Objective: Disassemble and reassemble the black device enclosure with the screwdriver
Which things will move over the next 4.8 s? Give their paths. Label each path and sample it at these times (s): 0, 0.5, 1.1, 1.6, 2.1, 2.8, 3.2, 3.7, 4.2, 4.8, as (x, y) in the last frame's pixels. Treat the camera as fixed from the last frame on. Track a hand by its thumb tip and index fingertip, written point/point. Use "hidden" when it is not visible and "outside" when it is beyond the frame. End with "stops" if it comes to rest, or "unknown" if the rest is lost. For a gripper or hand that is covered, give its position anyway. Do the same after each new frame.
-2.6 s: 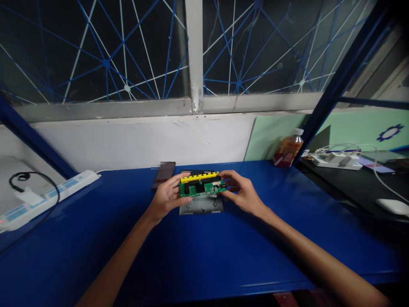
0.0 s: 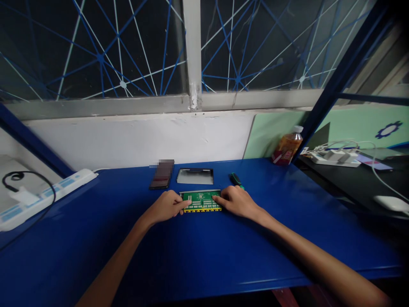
green and black screwdriver: (236, 180) (236, 180) (236, 180) (235, 178) (239, 171) (236, 169) (237, 167) (236, 168) (227, 166) (223, 167)
left hand: (192, 202)/(181, 217) (193, 204)/(181, 219) (193, 204)/(179, 220) (187, 190)/(175, 206) (182, 194)/(183, 193) (184, 190)/(185, 187) (188, 191)/(188, 180) (184, 196)/(190, 191) (205, 192)/(209, 186) (208, 202)/(209, 195)
right hand: (214, 197)/(228, 206) (215, 198)/(227, 207) (215, 195)/(227, 203) (229, 180)/(240, 178) (236, 166)/(241, 175) (237, 163)/(238, 170) (237, 163)/(237, 169) (237, 163)/(237, 169) (230, 161)/(231, 168) (226, 164)/(225, 168)

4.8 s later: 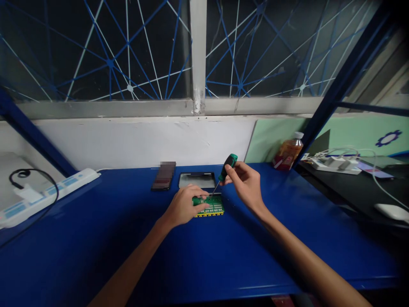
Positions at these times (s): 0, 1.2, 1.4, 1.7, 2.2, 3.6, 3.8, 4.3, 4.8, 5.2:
green and black screwdriver: (226, 170) (227, 172) (227, 172) (223, 175) (222, 177) (217, 178) (215, 180) (211, 183) (209, 182) (208, 182)
left hand: (210, 204)/(211, 197) (203, 197)/(209, 192) (202, 197)/(210, 188) (204, 198)/(212, 187) (205, 198)/(212, 188) (203, 201)/(209, 200) (206, 203)/(209, 205) (206, 203)/(208, 205) (207, 202)/(209, 206) (207, 202)/(206, 209)
right hand: (228, 167)/(227, 171) (228, 173)/(227, 172) (228, 174)/(228, 173) (223, 180)/(223, 176) (222, 183)/(223, 176) (216, 185)/(215, 178) (214, 187)/(213, 179) (212, 190)/(211, 182) (209, 193)/(210, 181) (210, 196)/(207, 177)

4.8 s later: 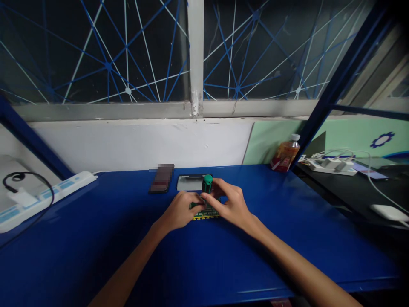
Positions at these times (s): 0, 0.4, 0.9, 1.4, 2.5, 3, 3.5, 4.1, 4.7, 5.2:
right hand: (207, 195)/(207, 184) (208, 199)/(205, 180) (204, 198)/(205, 181) (203, 190)/(199, 165) (208, 191)/(195, 179) (200, 190)/(199, 181) (207, 192)/(193, 181) (200, 193)/(196, 181) (202, 190)/(195, 180) (208, 193)/(195, 180)

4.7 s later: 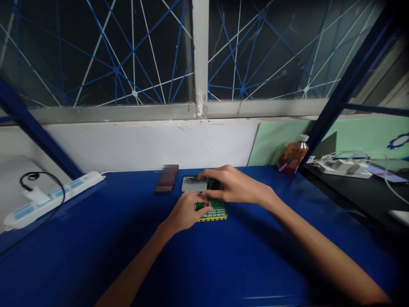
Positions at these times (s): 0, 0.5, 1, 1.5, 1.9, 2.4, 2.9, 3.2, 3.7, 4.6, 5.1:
green and black screwdriver: (213, 185) (212, 186) (213, 186) (212, 187) (213, 187) (209, 186) (209, 186) (210, 186) (234, 168) (233, 178) (235, 169)
left hand: (211, 208)/(211, 209) (210, 206)/(212, 210) (210, 207)/(211, 207) (209, 207)/(213, 208) (210, 207)/(211, 207) (210, 206)/(213, 209) (210, 206)/(212, 211) (210, 206)/(213, 208) (214, 222)/(215, 206) (212, 221)/(215, 209) (216, 214)/(216, 205)
right hand: (207, 191)/(200, 181) (213, 195)/(200, 182) (204, 195)/(205, 184) (214, 194)/(200, 184) (204, 196)/(204, 186) (215, 194)/(195, 177) (209, 193)/(202, 186) (205, 197)/(200, 184) (231, 174)/(224, 164) (232, 186)/(226, 180) (232, 177)/(227, 167)

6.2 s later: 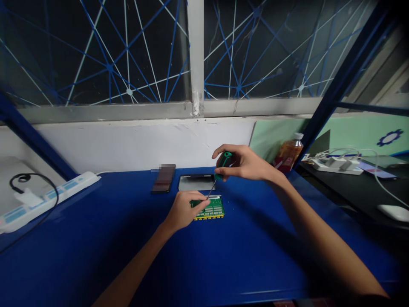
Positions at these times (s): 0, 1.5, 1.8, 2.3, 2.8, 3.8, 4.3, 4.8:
green and black screwdriver: (222, 167) (218, 174) stops
left hand: (209, 200)/(210, 206) (213, 218)/(213, 206) stops
right hand: (218, 173)/(215, 161) (217, 178)/(210, 170) (215, 179)/(209, 171) (214, 181)/(209, 172) (220, 183)/(212, 171) (219, 182)/(213, 172) (218, 183)/(213, 172) (215, 180)/(217, 172)

